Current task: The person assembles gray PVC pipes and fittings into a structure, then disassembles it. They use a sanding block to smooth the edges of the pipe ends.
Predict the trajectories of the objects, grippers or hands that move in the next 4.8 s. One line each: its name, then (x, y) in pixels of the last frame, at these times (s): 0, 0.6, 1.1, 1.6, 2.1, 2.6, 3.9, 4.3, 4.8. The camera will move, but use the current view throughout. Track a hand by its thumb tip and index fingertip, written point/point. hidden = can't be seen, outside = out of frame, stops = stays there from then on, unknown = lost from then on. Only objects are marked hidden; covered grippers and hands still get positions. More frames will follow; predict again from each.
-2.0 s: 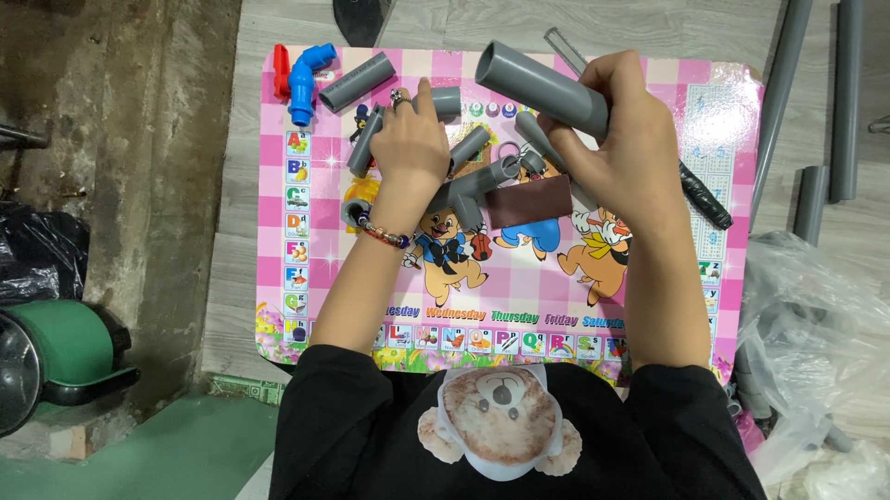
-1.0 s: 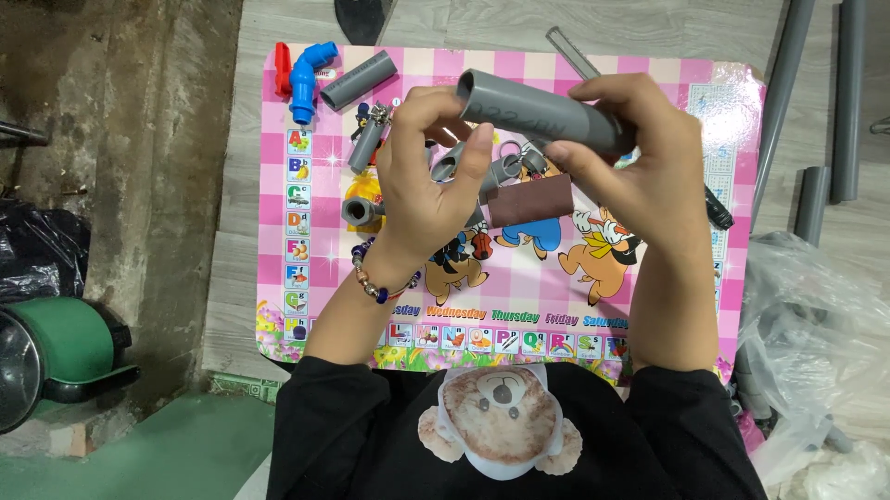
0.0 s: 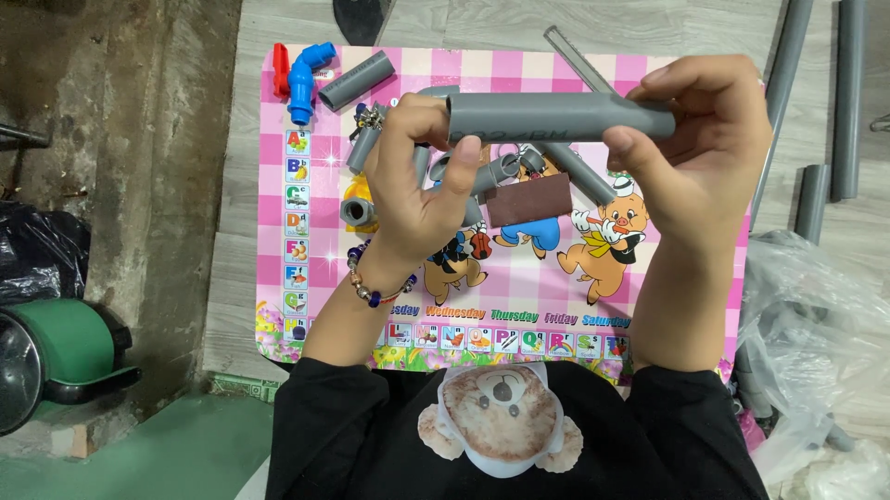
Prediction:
wide gray PVC pipe with slanted end: (556, 118) (570, 98) (578, 108) (569, 127) (577, 157) (548, 136) (527, 172) (527, 172) (459, 149)
left hand: (469, 144)/(451, 129) (489, 150)/(453, 80) (490, 137)/(480, 110) (456, 127)/(477, 148) (558, 245)/(558, 187) (517, 179)/(505, 143) (539, 214)/(529, 113) (539, 219)/(533, 104) (449, 154)/(474, 75)
right hand: (608, 134)/(668, 83) (655, 116)/(681, 58) (664, 112)/(673, 53) (657, 123)/(645, 61) (617, 118)/(620, 61) (612, 129)/(626, 113) (548, 136)/(563, 105) (542, 131)/(577, 110) (602, 118)/(578, 106)

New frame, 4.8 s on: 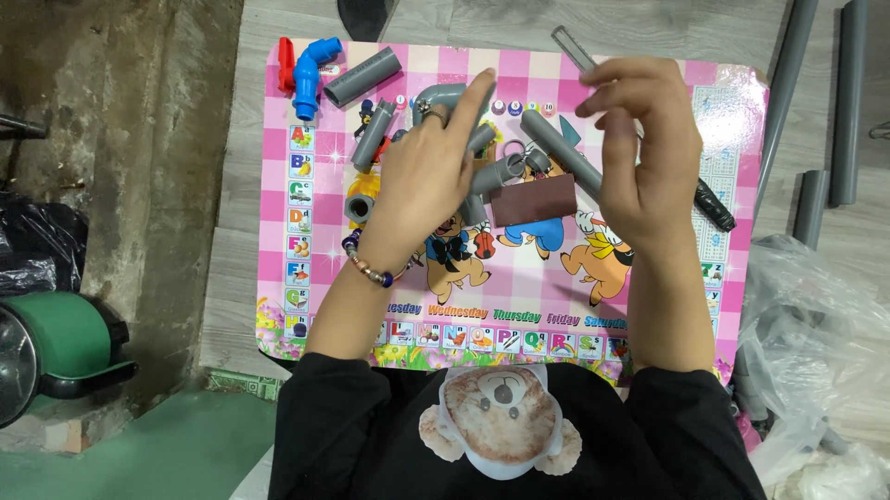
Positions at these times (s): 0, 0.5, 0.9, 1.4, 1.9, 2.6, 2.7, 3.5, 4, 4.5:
wide gray PVC pipe with slanted end: (466, 146) (450, 156) (439, 164) (425, 174) stops
long narrow gray PVC pipe with slanted end: (565, 156) (565, 156) (565, 156) (565, 156) (565, 156) (565, 156) (565, 156) (566, 194) (489, 258) (465, 239)
brown sanding block: (533, 200) (533, 200) (533, 200) (533, 200) (549, 205) (593, 140) (622, 124) (614, 316) (529, 286) (538, 259)
left hand: (456, 151)/(483, 71) (445, 152)/(453, 113) (473, 166)/(466, 134) (515, 186)/(513, 176) (521, 204)/(525, 188) (508, 170)/(511, 128) (503, 160)/(497, 148) (536, 268)/(547, 217) (498, 261)/(515, 243) (497, 243)/(497, 212)
right hand: (615, 116)/(590, 103) (595, 129)/(609, 96) (590, 131)/(597, 104) (597, 126)/(604, 103) (595, 128)/(587, 114) (547, 168)/(576, 107) (593, 142)/(644, 79) (582, 246)/(594, 195) (524, 291)/(534, 243) (534, 261)/(559, 243)

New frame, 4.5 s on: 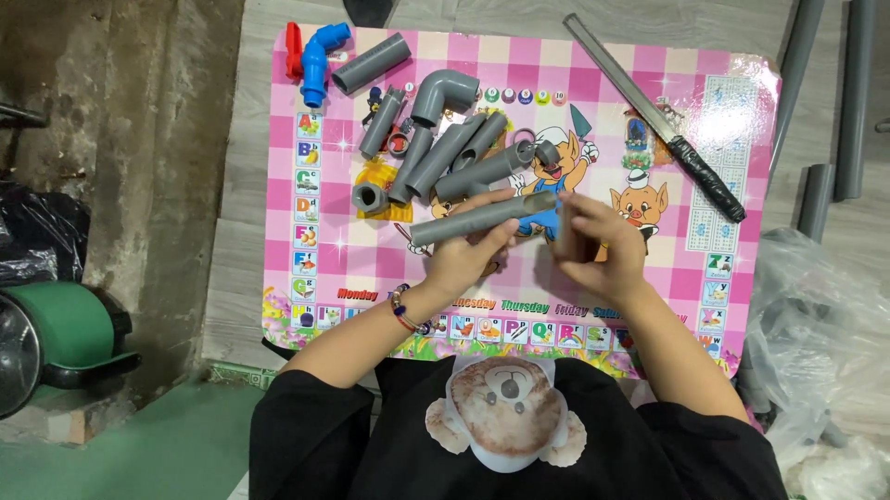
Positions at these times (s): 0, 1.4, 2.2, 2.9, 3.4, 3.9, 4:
long narrow gray PVC pipe with slanted end: (481, 219) (484, 196) (525, 200) stops
brown sanding block: (567, 231) (601, 211) (632, 178) (660, 151) (634, 159) (618, 163) (618, 164)
left hand: (513, 224)/(513, 193) (511, 216)/(494, 193) (488, 195)/(493, 176) (428, 178)/(459, 146) (381, 152)/(383, 139) (485, 120)/(481, 105) (488, 125)/(481, 101)
right hand: (549, 244)/(577, 223) (599, 217)/(585, 206) (629, 186)/(623, 166) (675, 163)/(657, 154) (649, 167)/(635, 158) (624, 178)/(608, 162) (622, 176)/(602, 166)

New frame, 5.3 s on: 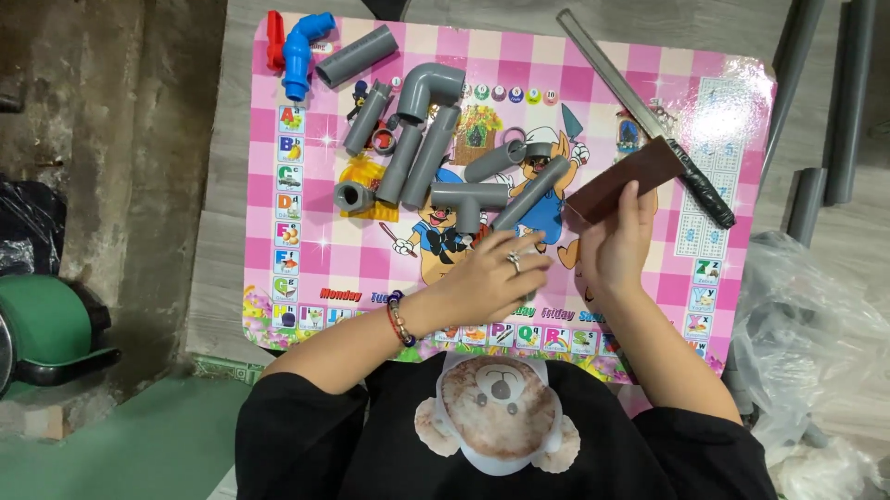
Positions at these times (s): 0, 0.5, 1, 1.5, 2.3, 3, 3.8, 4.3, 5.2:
short gray PVC pipe with slanted end: hidden (458, 215) (467, 220) (489, 231) (218, 235) (234, 230) (476, 209) (497, 211) (504, 217)
brown sanding block: (623, 182) (582, 197) (544, 254) (514, 281) (802, 195) (787, 276) (541, 227) (516, 246) (512, 246)
left hand: (531, 287)/(543, 282) (477, 229)/(467, 183) (461, 202)/(475, 184) (499, 238)/(501, 192) (198, 228)/(191, 194) (265, 232)/(257, 219) (492, 168)/(497, 196) (513, 219)/(518, 183) (514, 224)/(531, 189)
right hand: (639, 185)/(624, 171) (595, 195)/(579, 184) (531, 257)/(540, 255) (515, 270)/(519, 265) (850, 189)/(781, 197) (821, 263)/(789, 270) (543, 234)/(528, 222) (524, 249)/(530, 231) (520, 247)/(528, 226)

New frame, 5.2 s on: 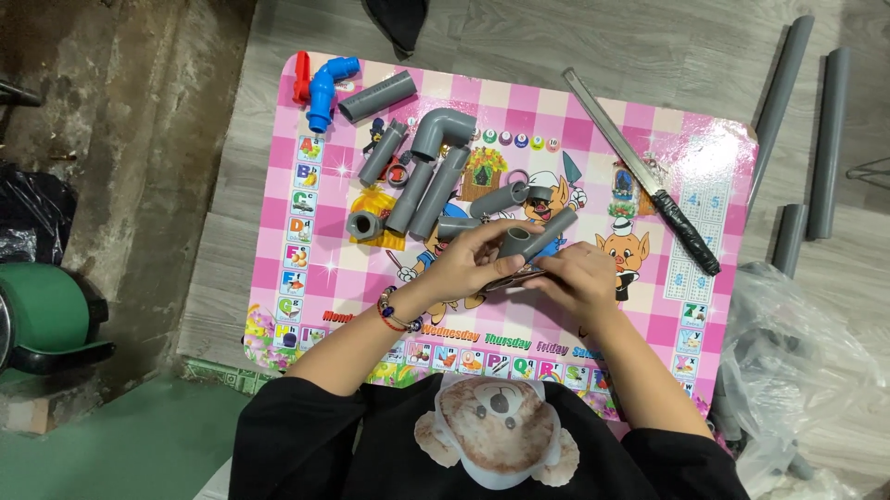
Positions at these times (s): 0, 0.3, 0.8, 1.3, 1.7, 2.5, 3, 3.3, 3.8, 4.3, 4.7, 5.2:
left hand: (521, 258)/(538, 226) (523, 258)/(540, 228) (522, 264)/(539, 231) (523, 263)/(540, 232) (526, 270)/(542, 237) (521, 262)/(536, 234) (523, 269)/(537, 240) (523, 268)/(537, 238) (521, 264)/(535, 237) (520, 268)/(532, 244) stops

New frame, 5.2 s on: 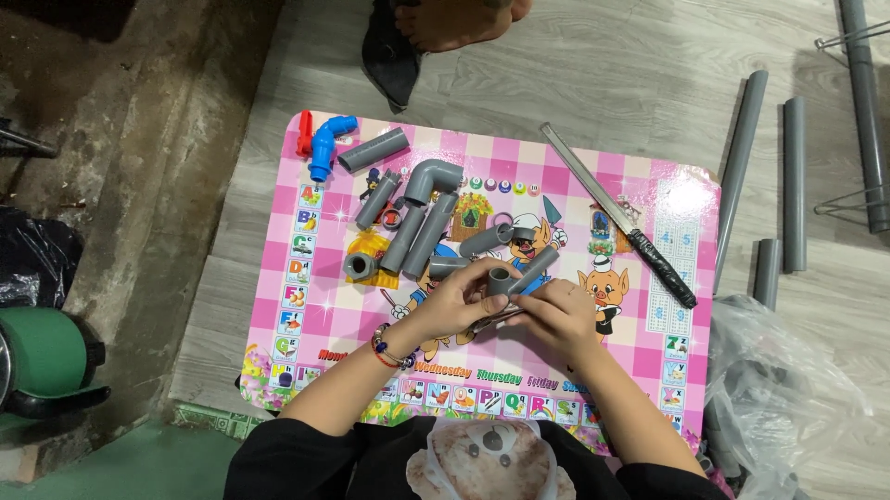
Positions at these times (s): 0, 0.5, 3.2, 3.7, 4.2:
short gray PVC pipe with slanted end: (496, 285) (495, 285) (528, 267) stops
brown sanding block: (501, 317) (510, 314) (566, 269) (574, 260) (571, 262)
right hand: (507, 312)/(513, 295) (518, 306)/(527, 285) (584, 260)/(573, 268) (594, 251)/(581, 259) (592, 258)/(578, 264)

